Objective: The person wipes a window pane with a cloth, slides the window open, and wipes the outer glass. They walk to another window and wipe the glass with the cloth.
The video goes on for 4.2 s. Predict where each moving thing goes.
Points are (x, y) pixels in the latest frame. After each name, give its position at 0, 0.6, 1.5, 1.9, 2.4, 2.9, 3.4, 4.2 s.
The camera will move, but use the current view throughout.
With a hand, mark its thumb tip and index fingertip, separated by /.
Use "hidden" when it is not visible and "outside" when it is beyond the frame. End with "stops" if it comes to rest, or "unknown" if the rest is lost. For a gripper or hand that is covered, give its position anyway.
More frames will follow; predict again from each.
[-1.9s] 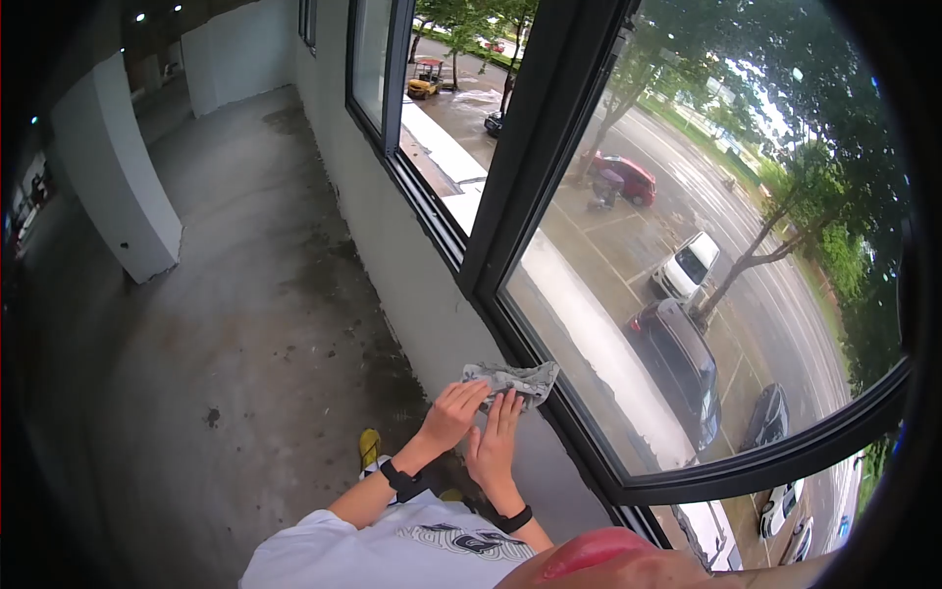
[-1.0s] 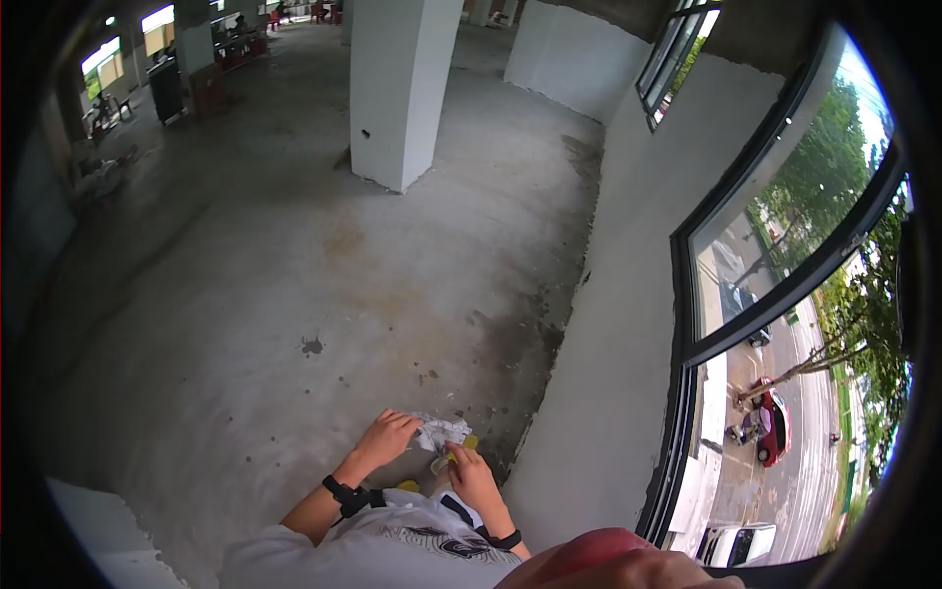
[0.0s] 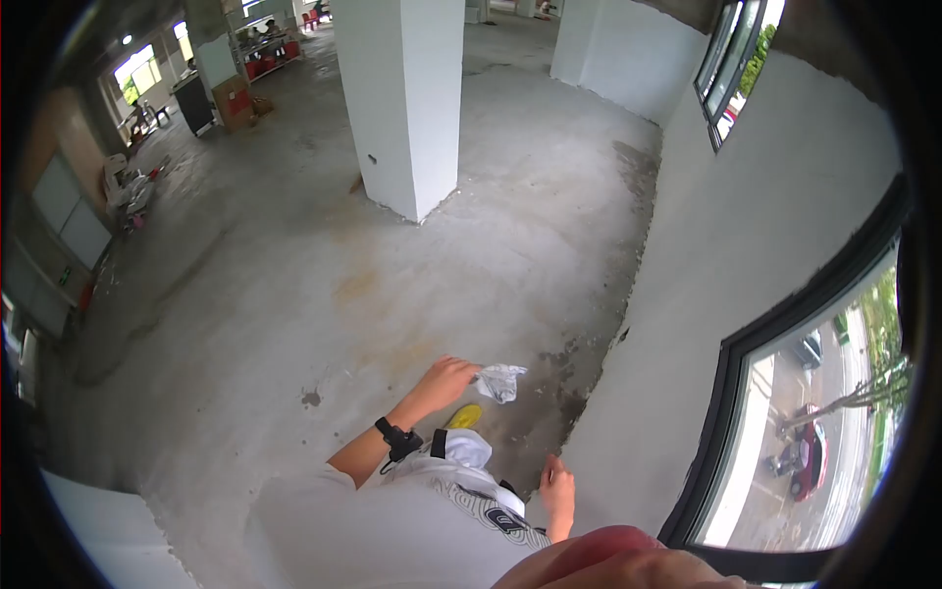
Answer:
gray-white patterned cloth: (499, 381) (704, 337) (797, 401) (844, 426) (826, 400) (795, 473) (785, 478) (766, 490)
left hand: (469, 379)/(478, 370) (676, 329)/(691, 323) (777, 410)/(803, 394) (828, 425)/(841, 425) (824, 399)/(830, 384) (787, 467)/(792, 471) (779, 455)/(783, 458) (764, 453)/(772, 458)
right hand: (551, 469)/(552, 458) (664, 398)/(677, 382) (757, 431)/(771, 425) (873, 351)/(867, 319) (871, 406)/(861, 352) (865, 456)/(861, 394) (767, 469)/(782, 471) (759, 475)/(766, 478)

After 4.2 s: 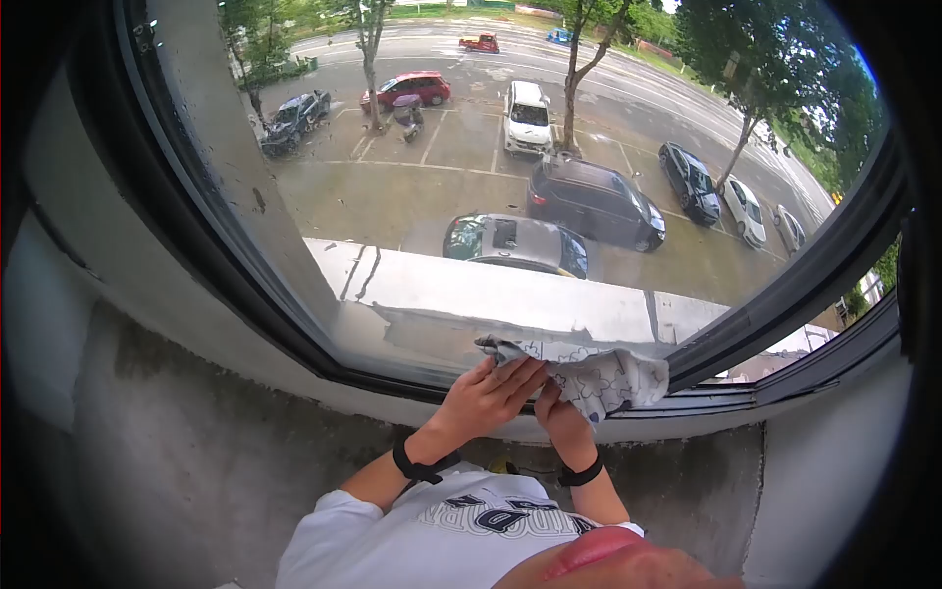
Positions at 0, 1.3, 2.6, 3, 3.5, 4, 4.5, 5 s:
gray-white patterned cloth: (581, 373) (551, 373) (577, 363) (573, 340) (537, 336) (503, 359) (547, 387) (545, 391)
left hand: (519, 388)/(530, 372) (515, 384)/(525, 370) (528, 390)/(554, 379) (544, 362)/(563, 340) (524, 351)/(510, 340) (492, 368)/(496, 350) (520, 395)/(532, 382) (524, 401)/(532, 394)
right hand: (551, 384)/(554, 364) (519, 383)/(521, 357) (537, 380)/(568, 359) (537, 374)/(554, 341) (521, 397)/(538, 338) (490, 400)/(500, 356) (501, 404)/(524, 373) (512, 425)/(529, 395)

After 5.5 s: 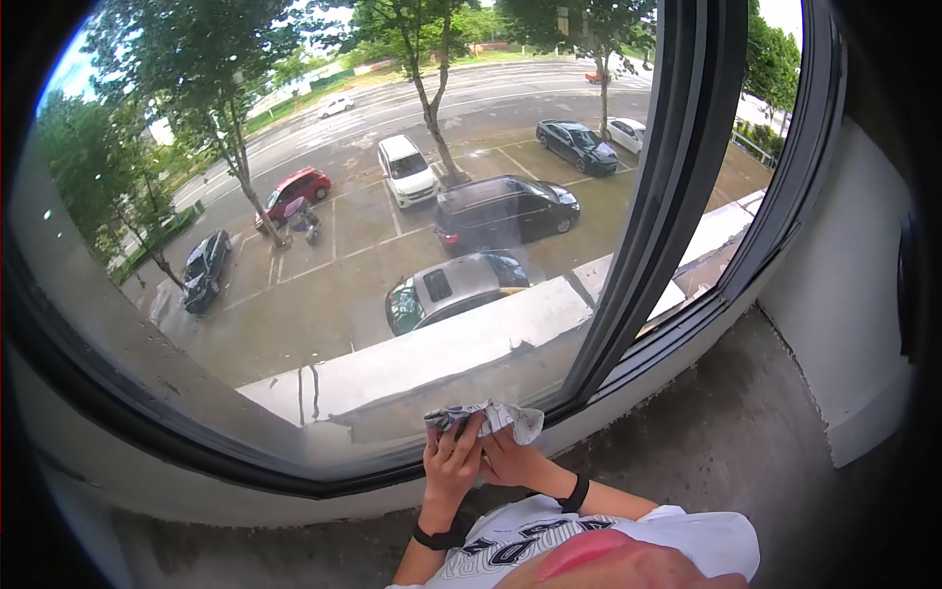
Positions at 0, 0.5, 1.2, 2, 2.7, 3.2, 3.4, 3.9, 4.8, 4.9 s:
gray-white patterned cloth: (486, 420) (455, 434) (412, 430) (378, 436) (391, 449) (363, 433) (373, 446) (384, 449) (462, 426) (473, 411)
left hand: (470, 434)/(475, 434) (451, 446)/(448, 441) (408, 442)/(402, 436) (379, 456)/(375, 447) (390, 464)/(385, 461) (360, 449)/(354, 442) (368, 459)/(363, 449) (376, 463)/(373, 460) (450, 450)/(455, 446) (459, 435)/(466, 427)
right hand: (476, 457)/(473, 427) (459, 459)/(448, 438) (428, 459)/(410, 436) (396, 480)/(377, 450) (403, 476)/(388, 454) (374, 468)/(356, 442) (378, 474)/(366, 451) (400, 474)/(386, 458) (448, 459)/(447, 439) (458, 454)/(461, 422)

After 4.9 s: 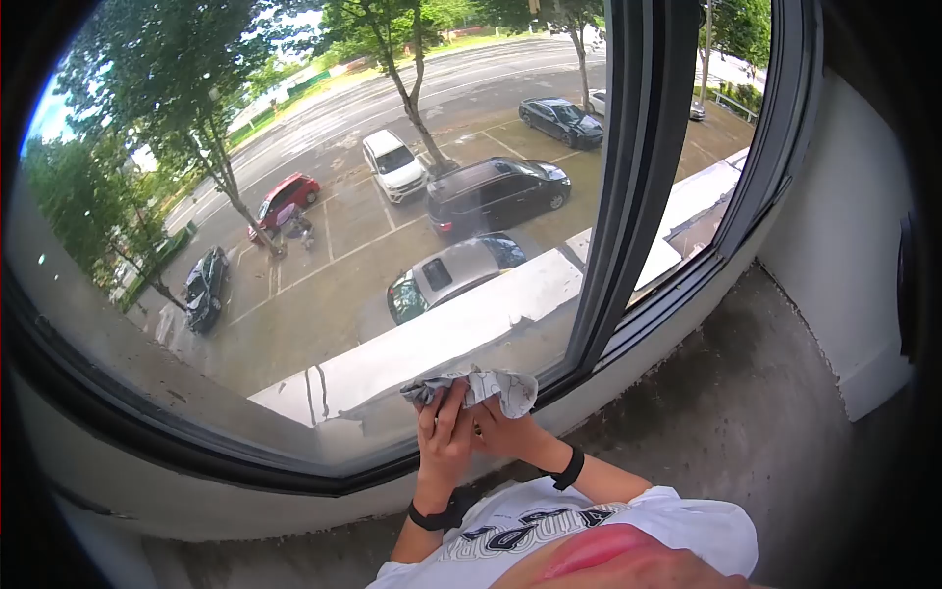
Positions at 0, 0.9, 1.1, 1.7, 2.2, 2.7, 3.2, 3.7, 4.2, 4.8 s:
gray-white patterned cloth: (475, 389) (472, 404) (444, 383) (461, 381) (453, 412) stops
left hand: (464, 414)/(469, 405) (467, 422)/(469, 417) (444, 398)/(439, 397) (450, 414)/(450, 400) (434, 434)/(434, 424) stops
right hand: (466, 433)/(465, 401) (470, 438)/(461, 413) (460, 422)/(444, 396) (466, 421)/(460, 396) (456, 431)/(447, 414) (459, 444)/(452, 419) (457, 442)/(449, 417) stops

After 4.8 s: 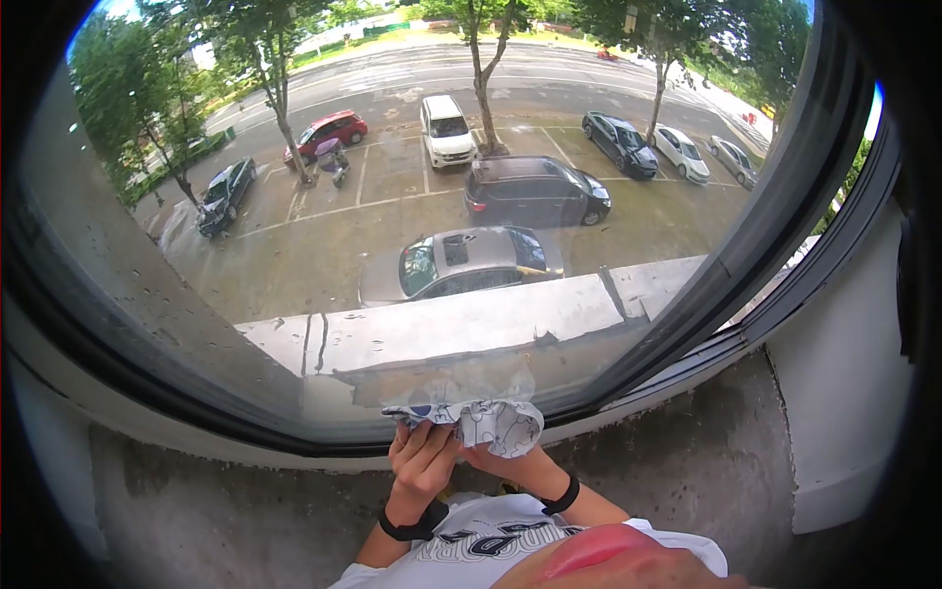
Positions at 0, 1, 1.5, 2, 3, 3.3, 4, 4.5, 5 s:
gray-white patterned cloth: (469, 421) (467, 422) (488, 415) (503, 419) (542, 393) (517, 400) (602, 366) (600, 368) (454, 412)
left hand: (445, 441)/(451, 431) (452, 439)/(451, 427) (470, 437)/(473, 433) (479, 440)/(481, 435) (506, 429)/(514, 415) (474, 461)/(495, 444) outside outside (437, 456)/(442, 433)
right hand: (459, 442)/(463, 418) (458, 446)/(459, 419) (479, 437)/(480, 423) (474, 442)/(481, 414) (504, 435)/(521, 384) (470, 431)/(490, 388) (543, 396)/(593, 369) (542, 399)/(585, 373) (447, 440)/(444, 416)

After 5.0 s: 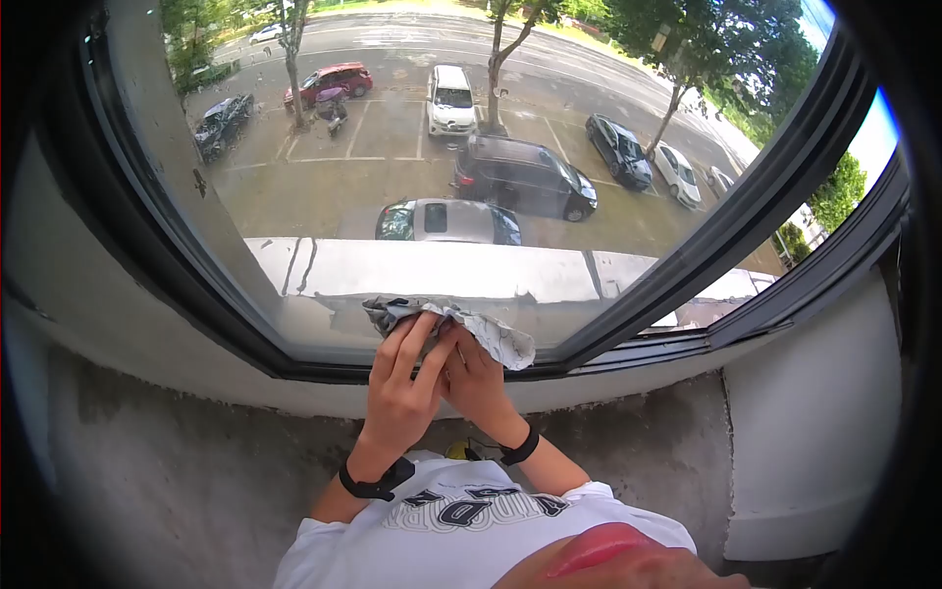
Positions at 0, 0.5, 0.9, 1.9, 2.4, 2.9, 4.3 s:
gray-white patterned cloth: (453, 325) (466, 322) (470, 329) (483, 336) (319, 342) (512, 336) (348, 350)
left hand: (434, 362)/(448, 335) (444, 344)/(455, 324) (448, 357)/(457, 337) (464, 357)/(475, 342) (322, 347)/(308, 339) (499, 362)/(510, 343) (356, 359)/(341, 344)
right hand: (435, 360)/(440, 332) (462, 359)/(458, 324) (459, 367)/(467, 332) (465, 369)/(490, 340) (341, 383)/(320, 350) (487, 367)/(508, 340) (369, 381)/(356, 352)

